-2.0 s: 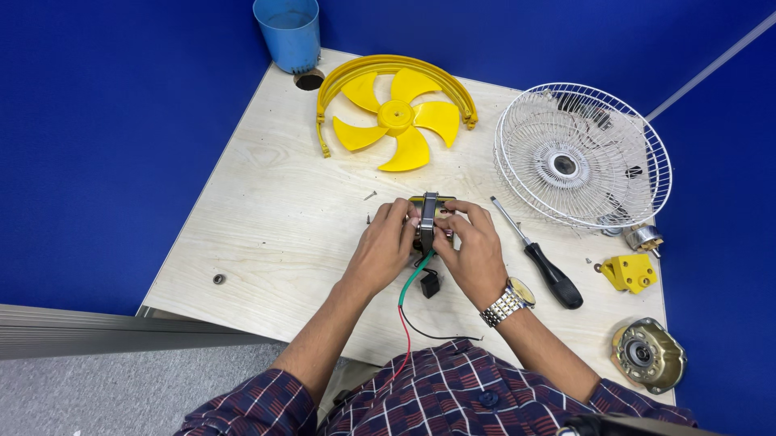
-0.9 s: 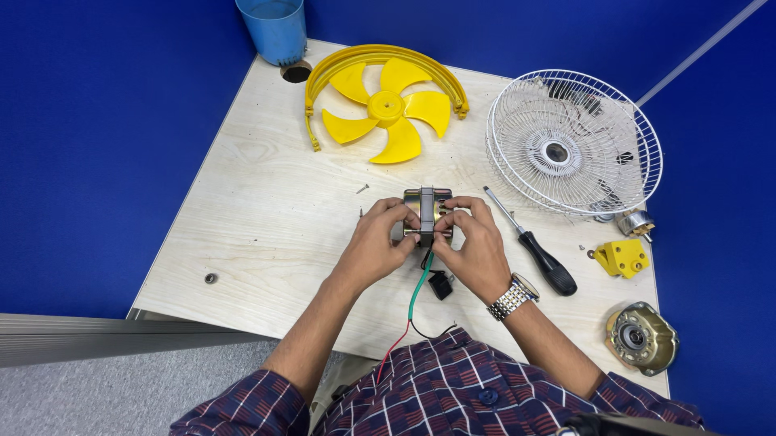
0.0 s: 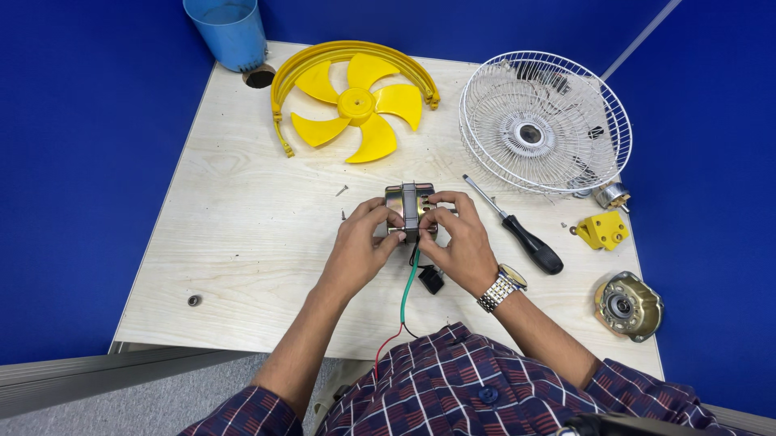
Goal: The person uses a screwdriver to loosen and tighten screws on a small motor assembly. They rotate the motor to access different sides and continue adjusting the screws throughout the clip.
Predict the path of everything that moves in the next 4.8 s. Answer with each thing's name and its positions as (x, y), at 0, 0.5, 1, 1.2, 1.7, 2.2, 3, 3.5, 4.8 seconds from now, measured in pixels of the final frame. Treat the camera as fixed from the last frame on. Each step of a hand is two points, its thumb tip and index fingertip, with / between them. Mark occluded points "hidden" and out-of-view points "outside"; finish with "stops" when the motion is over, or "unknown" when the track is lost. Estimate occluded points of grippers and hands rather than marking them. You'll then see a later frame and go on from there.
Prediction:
black-handled screwdriver: (512, 224) (512, 224) (512, 224) (512, 224) (512, 224) (510, 223) (489, 244) (477, 250) (475, 251)
left hand: (403, 235)/(399, 220) (397, 227)/(392, 217) (399, 231)/(398, 221) (399, 231)/(397, 221) (401, 228)/(398, 220) (399, 226)/(401, 216) (402, 217)/(387, 202) stops
right hand: (423, 237)/(427, 227) (422, 234)/(424, 222) (424, 235)/(428, 225) (424, 234)/(428, 217) (427, 237)/(433, 222) (514, 247)/(525, 229) (510, 276)/(513, 253) (497, 275)/(496, 256) (496, 278)/(490, 263)

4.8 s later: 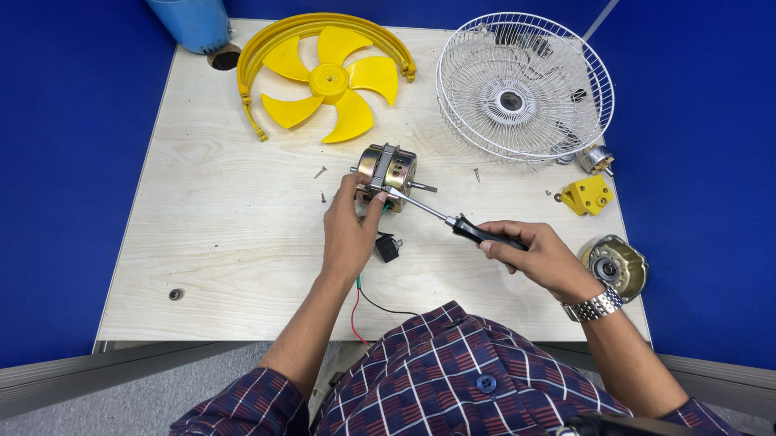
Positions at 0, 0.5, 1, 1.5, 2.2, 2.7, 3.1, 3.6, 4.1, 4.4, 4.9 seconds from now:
black-handled screwdriver: (462, 225) (467, 219) (467, 218) (470, 209) (470, 207) (471, 205) (473, 204) (473, 204) (469, 210) (497, 195) (475, 185)
right hand: (485, 251)/(478, 236) (486, 242)/(493, 223) (509, 213)/(506, 230) (506, 221)/(516, 203) (511, 218)/(516, 206) (516, 215)/(515, 214) (513, 225)/(525, 198) (528, 199)/(523, 199) (512, 213)/(512, 210) (544, 196)/(538, 199) (485, 220)/(500, 205)

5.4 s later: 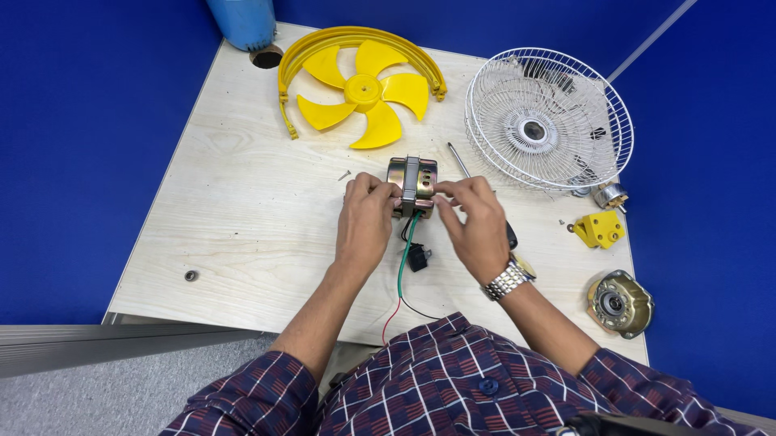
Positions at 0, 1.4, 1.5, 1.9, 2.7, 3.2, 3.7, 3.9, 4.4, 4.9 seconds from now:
right hand: (439, 204)/(439, 191) (418, 204)/(421, 192) stops

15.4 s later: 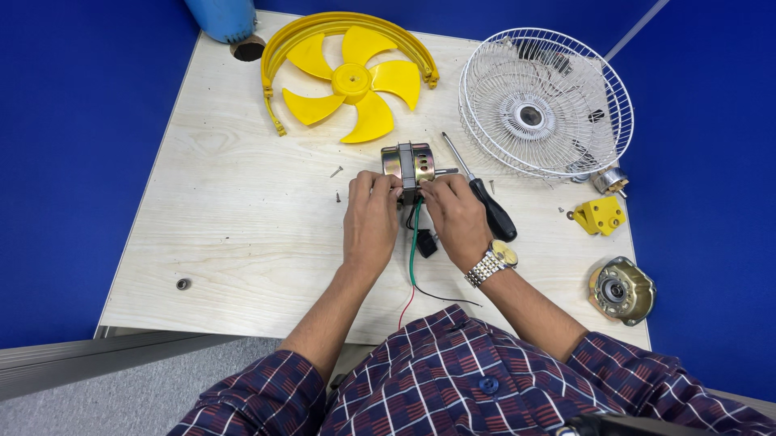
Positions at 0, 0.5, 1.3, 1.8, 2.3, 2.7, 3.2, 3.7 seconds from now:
long thin metal bolt: (410, 188) (410, 189) (411, 188) (411, 188) (411, 189) (412, 188) (440, 182) hidden
left hand: (396, 193)/(397, 185) (395, 193)/(396, 184) (396, 193)/(395, 185) (397, 195)/(398, 185) (396, 193)/(398, 185) (396, 195)/(398, 185) (394, 196)/(391, 188) (463, 234)/(469, 227)
right hand: (423, 194)/(425, 183) (425, 196)/(425, 184) (425, 193)/(427, 184) (423, 188)/(431, 186) (423, 188)/(430, 185) (422, 191)/(430, 184) (450, 188)/(454, 184) (481, 235)/(483, 222)

